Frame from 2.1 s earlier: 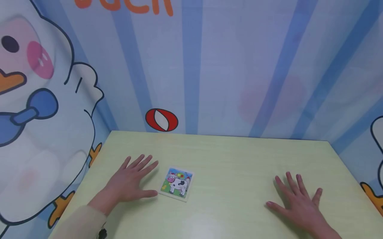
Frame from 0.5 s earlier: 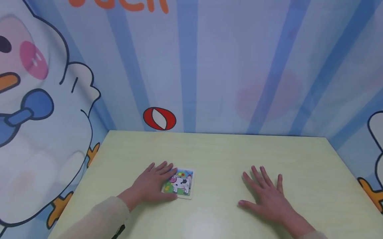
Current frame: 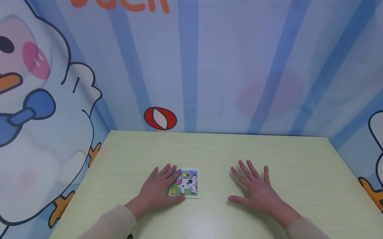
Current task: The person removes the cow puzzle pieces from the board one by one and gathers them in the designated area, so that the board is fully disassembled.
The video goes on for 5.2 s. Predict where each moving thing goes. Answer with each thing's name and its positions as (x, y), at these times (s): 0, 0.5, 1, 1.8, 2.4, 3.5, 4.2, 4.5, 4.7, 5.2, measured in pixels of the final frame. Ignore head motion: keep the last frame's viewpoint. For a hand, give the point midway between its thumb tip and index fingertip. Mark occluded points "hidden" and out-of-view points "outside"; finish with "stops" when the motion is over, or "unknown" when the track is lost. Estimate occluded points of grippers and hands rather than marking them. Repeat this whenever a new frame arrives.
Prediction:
left hand: (184, 178) (185, 179) (195, 187) (199, 183) stops
right hand: (227, 178) (222, 175) (217, 165) (205, 158) (189, 160) (178, 167) stops

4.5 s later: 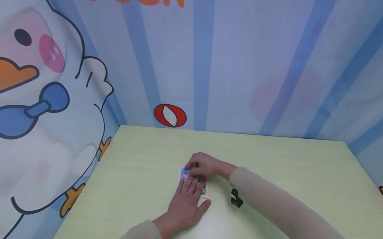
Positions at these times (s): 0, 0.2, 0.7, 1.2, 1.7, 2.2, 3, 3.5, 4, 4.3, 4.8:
blue puzzle piece with cow head: (186, 172) (186, 172) (186, 172) (186, 172) (186, 172) (186, 172) (186, 170) (186, 171) (189, 166) (199, 166) (218, 166)
right hand: (187, 167) (187, 168) (188, 169) (187, 168) (187, 168) (187, 167) (186, 167) (186, 167) (190, 162) (199, 160) (217, 159)

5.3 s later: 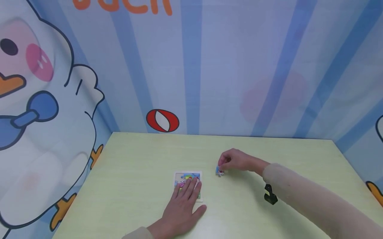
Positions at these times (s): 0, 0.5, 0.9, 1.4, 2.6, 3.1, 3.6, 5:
right hand: (217, 164) (217, 166) (217, 165) (217, 166) (211, 162) (201, 162) (198, 162) (187, 170)

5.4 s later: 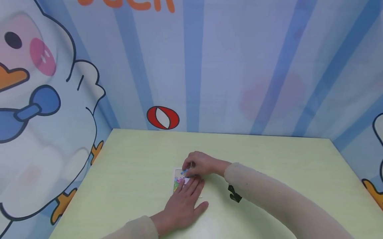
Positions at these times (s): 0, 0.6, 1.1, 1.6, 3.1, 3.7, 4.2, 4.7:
blue puzzle piece with yellow and red spots: (186, 172) (185, 172) (186, 171) (185, 171) (217, 165) (229, 168) (232, 170) (232, 170)
right hand: (185, 169) (182, 170) (183, 170) (183, 170) (211, 159) (223, 163) stops

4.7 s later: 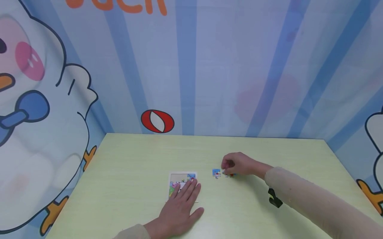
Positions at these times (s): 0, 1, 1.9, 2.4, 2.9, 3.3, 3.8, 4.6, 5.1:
right hand: (221, 167) (220, 168) (194, 166) (189, 170) (188, 173) stops

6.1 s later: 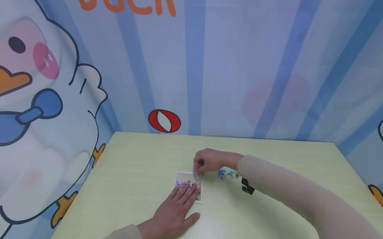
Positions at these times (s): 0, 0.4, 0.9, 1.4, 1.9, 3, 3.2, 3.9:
blue and pink corner puzzle piece: (198, 175) (205, 172) (221, 170) (236, 172) (247, 173) stops
right hand: (197, 169) (204, 165) (217, 165) (233, 166) (242, 168) (239, 170) (239, 169) (242, 171)

